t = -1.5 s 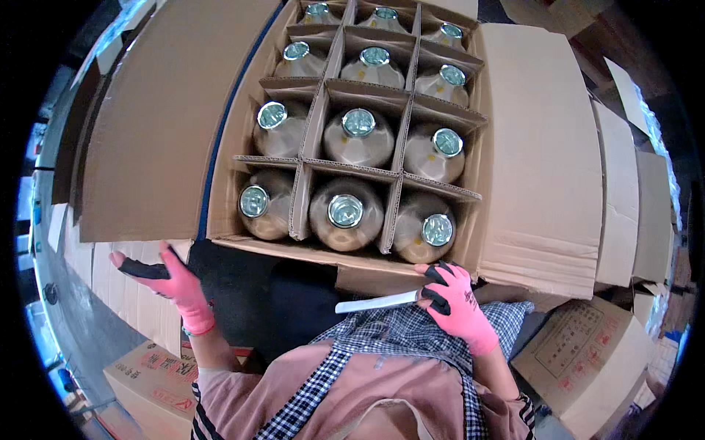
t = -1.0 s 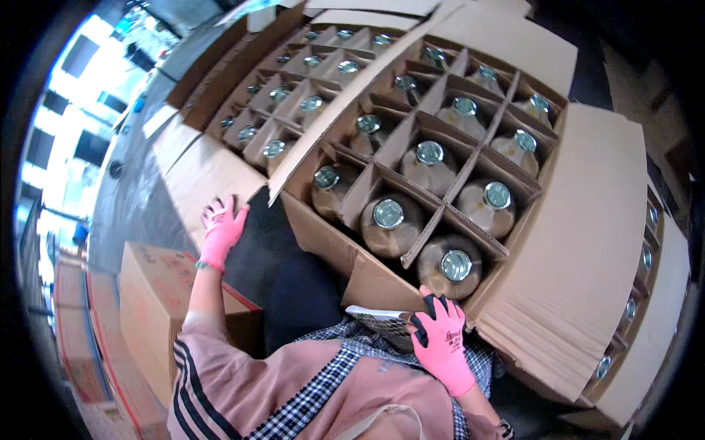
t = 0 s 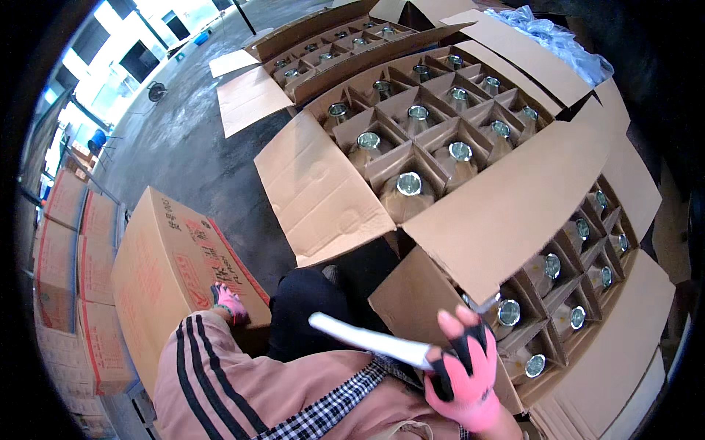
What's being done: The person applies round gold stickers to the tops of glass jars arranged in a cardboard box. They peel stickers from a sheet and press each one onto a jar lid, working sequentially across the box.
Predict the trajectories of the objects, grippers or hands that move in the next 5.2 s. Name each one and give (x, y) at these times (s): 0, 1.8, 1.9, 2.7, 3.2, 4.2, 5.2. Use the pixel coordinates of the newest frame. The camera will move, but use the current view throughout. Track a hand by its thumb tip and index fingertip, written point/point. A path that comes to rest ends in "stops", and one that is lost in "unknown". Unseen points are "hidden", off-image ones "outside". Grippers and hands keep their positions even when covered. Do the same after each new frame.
sheet of round gold stickers: (371, 341) (403, 224) (402, 224) (411, 238) (386, 146) (319, 120) (327, 142)
cardboard box of glass jars with flaps: (424, 137) (440, 124) (439, 124) stops
left hand: (239, 310)/(231, 297) (327, 105)/(332, 82) (321, 99)/(324, 74) (311, 110)/(289, 106) (288, 118)/(295, 109) (316, 152)/(321, 156) (336, 189)/(342, 193)
right hand: (429, 364)/(436, 357) (429, 251)/(436, 247) (427, 250)/(433, 246) (439, 263)/(455, 250) (397, 136)/(437, 137) (336, 130)/(351, 133) (355, 143)/(354, 136)

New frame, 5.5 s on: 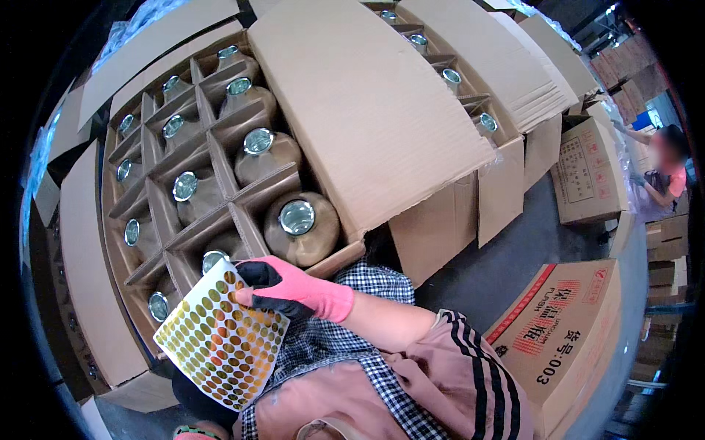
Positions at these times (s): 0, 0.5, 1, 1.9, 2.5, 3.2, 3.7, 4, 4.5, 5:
sheet of round gold stickers: (222, 339) (227, 324) (222, 315) (219, 332) (217, 332) (245, 346) (261, 364) (260, 357) (239, 325) (231, 329)
round gold sticker: hidden hidden hidden hidden (229, 327) (246, 314) (286, 235) (267, 247) stops
left hand: (291, 340)/(295, 331) outside (200, 327)/(189, 314) (209, 342)/(199, 330) (207, 339)/(204, 327) (229, 351)/(229, 338) (248, 366)/(251, 350) (244, 358)/(243, 345) (224, 339)/(220, 320) (223, 344)/(218, 337)
right hand: (240, 298)/(222, 286) (252, 290)/(248, 263) (259, 293)/(255, 255) (252, 331)/(246, 318) (256, 328)/(244, 326) (278, 297)/(287, 298) (312, 228)/(310, 222) (305, 222)/(296, 198) (288, 322)/(278, 306) (260, 333)/(255, 323)

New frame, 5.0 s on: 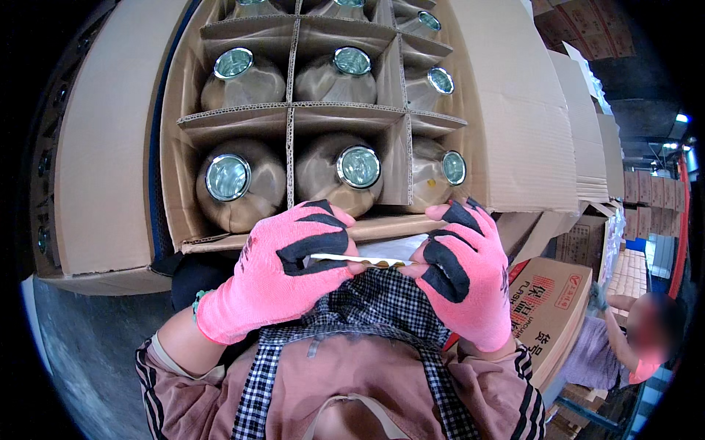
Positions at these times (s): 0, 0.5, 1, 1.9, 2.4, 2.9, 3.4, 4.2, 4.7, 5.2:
sheet of round gold stickers: (372, 256) (360, 256) (365, 253) (360, 252) (408, 343) (400, 332) (377, 256) (351, 258) (348, 256) (318, 296)
round gold sticker: hidden hidden hidden (403, 260) (339, 192) stops
round gold sticker: hidden hidden hidden hidden hidden hidden hidden hidden (393, 257) (251, 204)
left hand: (355, 275)/(343, 263) (350, 264)/(340, 248) (349, 265)/(343, 249) (348, 257)/(343, 242) (383, 342)/(390, 317) (376, 328)/(380, 302) (360, 276)/(355, 259) (343, 272)/(339, 256) (340, 261)/(340, 244) (390, 352)/(388, 342)
right hand: (408, 272)/(422, 260) (415, 263)/(418, 248) (406, 263)/(416, 248) (414, 276)/(421, 273) (360, 208)/(356, 196) (361, 178)/(357, 147) (424, 261)/(432, 248) (401, 262)/(411, 251) (411, 272)/(405, 267) (277, 199)/(271, 186)

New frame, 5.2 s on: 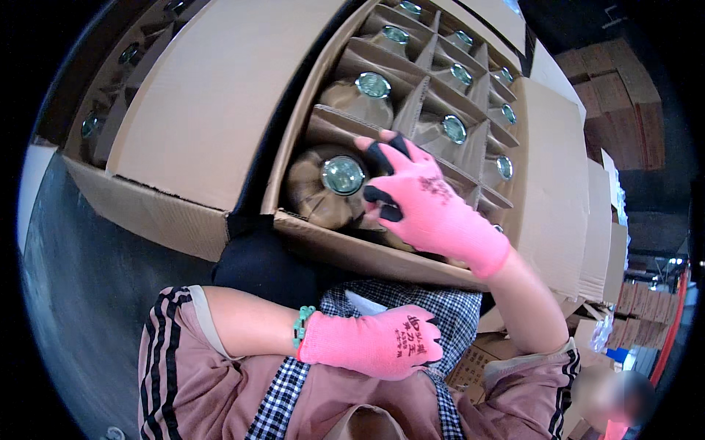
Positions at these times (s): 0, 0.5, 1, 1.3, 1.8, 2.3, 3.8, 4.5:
sheet of round gold stickers: (366, 305) (352, 308) (457, 297) (437, 267) (429, 266) (428, 265) (436, 279) (442, 283)
round gold sticker: (365, 206) (308, 193) (323, 205) stops
round gold sticker: hidden hidden hidden hidden hidden hidden (496, 266) (487, 170)
left hand: (414, 367)/(415, 357) (423, 367)/(424, 355) (433, 305)/(436, 281) (431, 274)/(428, 262) (433, 274)/(424, 267) (432, 275)/(422, 267) (426, 262)/(424, 253) (423, 267)/(422, 259)
right hand: (380, 211)/(384, 199) (332, 208)/(326, 193) (468, 262)/(491, 219) (468, 286)/(481, 270) (449, 285)/(463, 273) (452, 279)/(463, 268) (488, 266)/(495, 259) (490, 174)/(487, 165)

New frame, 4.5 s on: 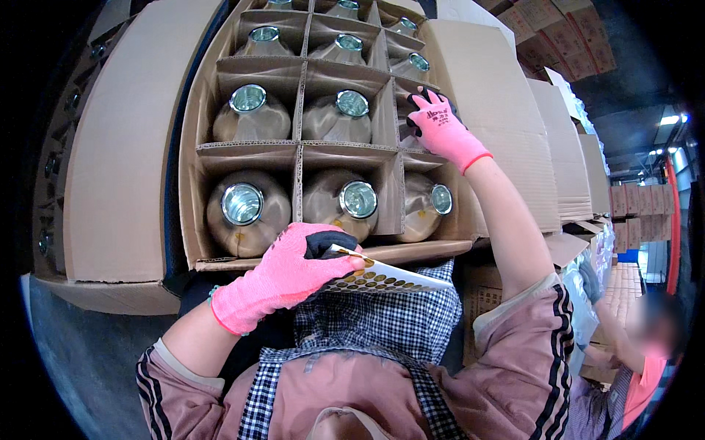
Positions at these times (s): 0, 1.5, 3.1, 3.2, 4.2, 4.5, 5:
sheet of round gold stickers: (386, 276) (357, 247) (383, 274) (386, 274) (365, 246) (353, 253) (344, 245)
round gold sticker: hidden (375, 247) (367, 121) (362, 121) (336, 125) stops
left hand: (356, 266)/(356, 257) (354, 254)/(349, 238) (369, 251)/(367, 250) (370, 250)/(367, 251) (347, 235)/(350, 226) (355, 265)/(357, 245) (351, 265)/(352, 244)
right hand: (421, 132)/(415, 124) (379, 260)/(389, 240) (374, 121)/(377, 108) (368, 123)/(369, 112) (386, 234)/(398, 198) (389, 261)/(395, 244) (387, 258)/(392, 242)

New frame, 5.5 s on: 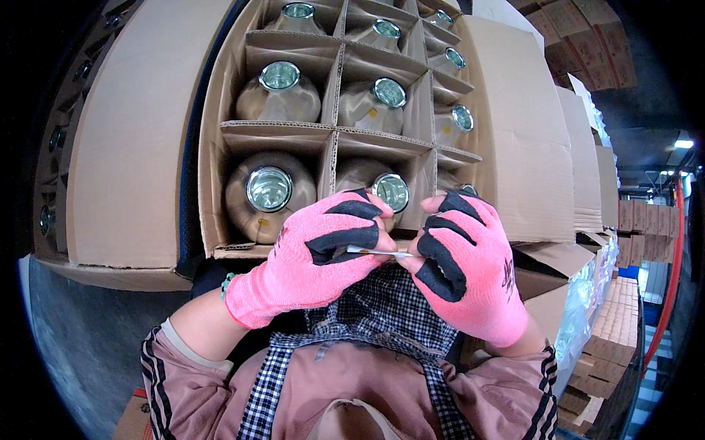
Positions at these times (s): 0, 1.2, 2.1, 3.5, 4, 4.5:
sheet of round gold stickers: (378, 253) (384, 244) (419, 279) (410, 272) (412, 273) (404, 234)
round gold sticker: (405, 254) (399, 230) (245, 104) (247, 105) (255, 109) (255, 109)
left hand: (380, 263)/(385, 246) (382, 233)/(385, 226) (415, 258)/(402, 246) (409, 257)/(397, 252) (402, 255)/(390, 248) (376, 237)/(375, 219)
right hand: (410, 264)/(421, 251) (419, 243)/(413, 237) (276, 104)/(268, 92) (264, 103)/(256, 80) (280, 59)/(284, 55) (433, 230)/(450, 210)

